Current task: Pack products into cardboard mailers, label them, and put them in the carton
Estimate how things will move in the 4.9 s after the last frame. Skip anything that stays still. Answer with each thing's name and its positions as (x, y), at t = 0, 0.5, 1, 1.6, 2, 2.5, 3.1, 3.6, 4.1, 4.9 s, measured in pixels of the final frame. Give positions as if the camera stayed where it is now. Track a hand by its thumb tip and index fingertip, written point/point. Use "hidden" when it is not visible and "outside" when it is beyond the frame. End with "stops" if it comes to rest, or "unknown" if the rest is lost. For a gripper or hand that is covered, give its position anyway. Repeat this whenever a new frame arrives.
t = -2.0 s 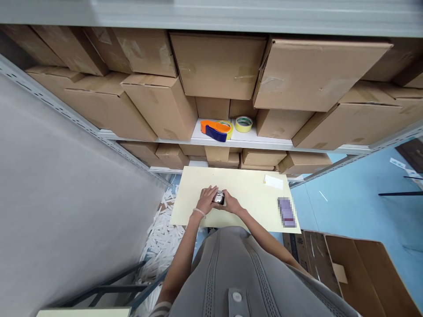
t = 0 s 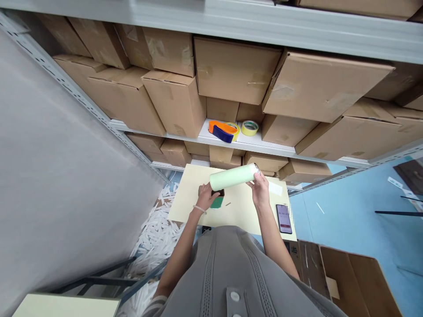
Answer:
pale green bottle: (234, 177) (230, 193) (216, 176) (210, 176) (218, 175) (226, 177) (227, 182) (231, 185) (241, 187) (232, 191)
left hand: (220, 192)/(218, 184) (235, 208)/(228, 188) (212, 174)/(225, 172) (207, 171)/(215, 171) (222, 176)/(215, 178) (219, 181)/(223, 177) (230, 194)/(220, 178) (224, 192)/(217, 175) (211, 190)/(209, 183) (214, 196)/(214, 199)
right hand: (255, 174)/(252, 168) (236, 184)/(237, 178) (239, 184)/(227, 193) (231, 191)/(232, 181) (225, 194)/(229, 183) (236, 185)/(225, 194) (240, 193)/(243, 175) (242, 187)/(249, 176) (252, 187)/(248, 191) (244, 190)/(251, 187)

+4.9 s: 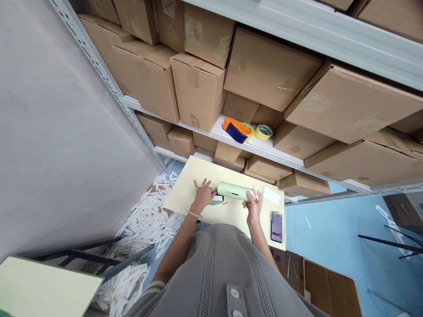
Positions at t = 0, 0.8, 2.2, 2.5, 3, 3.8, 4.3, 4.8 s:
pale green bottle: (236, 192) (237, 193) (230, 187) (226, 189) (221, 191) (219, 192) (215, 191) (213, 191)
left hand: (215, 193)/(215, 196) (216, 191)/(218, 191) (221, 196)/(214, 184) (222, 201)/(217, 184) (221, 201)/(218, 187) (218, 199)/(221, 188) (214, 196)/(215, 186) (216, 197)/(212, 183)
right hand: (249, 193)/(256, 191) (251, 196)/(253, 199) (241, 189)/(248, 184) unknown

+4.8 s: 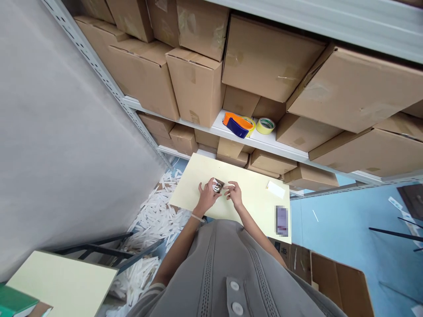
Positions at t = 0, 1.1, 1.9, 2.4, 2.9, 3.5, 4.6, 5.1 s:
green and white product box: (217, 188) (210, 196) (211, 196) (211, 198) (211, 199) (211, 197) (214, 189) (221, 194)
left hand: (219, 193)/(215, 179) (208, 193)/(210, 188) (209, 188)/(210, 188) (210, 190)/(212, 191) (208, 189)/(209, 189) (208, 188)/(210, 190) (214, 199)/(207, 181) (219, 201)/(215, 184)
right hand: (228, 187)/(228, 183) (216, 197)/(215, 191) (216, 189)/(215, 191) (216, 193)/(215, 191) (216, 193)/(215, 193) (220, 189)/(217, 193) (218, 201)/(222, 183) (218, 201)/(224, 185)

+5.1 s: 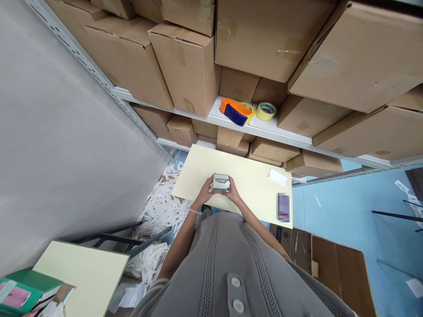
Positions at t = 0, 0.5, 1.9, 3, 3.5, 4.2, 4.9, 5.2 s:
green and white product box: (221, 184) (219, 182) (219, 183) (218, 184) (221, 190) (224, 178) (216, 176) (201, 157)
left hand: (219, 191)/(214, 174) (218, 185)/(216, 174) (215, 184)/(216, 175) (219, 184)/(215, 176) (220, 190)/(217, 180) (214, 189)/(211, 181) (204, 181)/(206, 181) (193, 163)/(195, 163)
right hand: (218, 191)/(224, 175) (222, 184)/(222, 174) (222, 182)/(223, 177) (220, 185)/(224, 180) (227, 181)/(222, 186) (222, 188)/(224, 179) (211, 184)/(214, 173) (197, 165)/(202, 154)

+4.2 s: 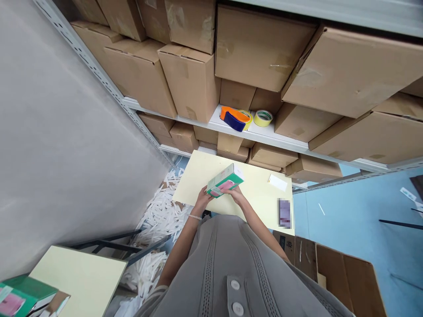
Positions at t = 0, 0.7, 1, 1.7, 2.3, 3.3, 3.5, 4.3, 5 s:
green and white product box: (224, 181) (217, 180) (204, 163) (201, 165) stops
left hand: (215, 193)/(211, 185) (204, 185)/(207, 186) (194, 168)/(196, 167) (189, 161)/(192, 160) (172, 188)/(178, 186) outside outside unknown
right hand: (222, 191)/(225, 183) (211, 188)/(215, 177) (198, 169)/(203, 159) (197, 170)/(200, 161) (215, 181)/(223, 174) (166, 274)/(163, 257) outside/(131, 313) outside unknown

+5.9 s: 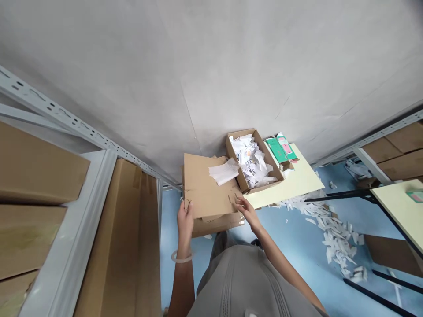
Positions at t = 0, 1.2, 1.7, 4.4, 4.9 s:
brown cardboard mailer: (211, 186) (402, 220) outside outside outside
left hand: (193, 202)/(191, 199) (415, 234)/(390, 215) outside outside outside
right hand: (236, 204)/(237, 199) outside outside unknown

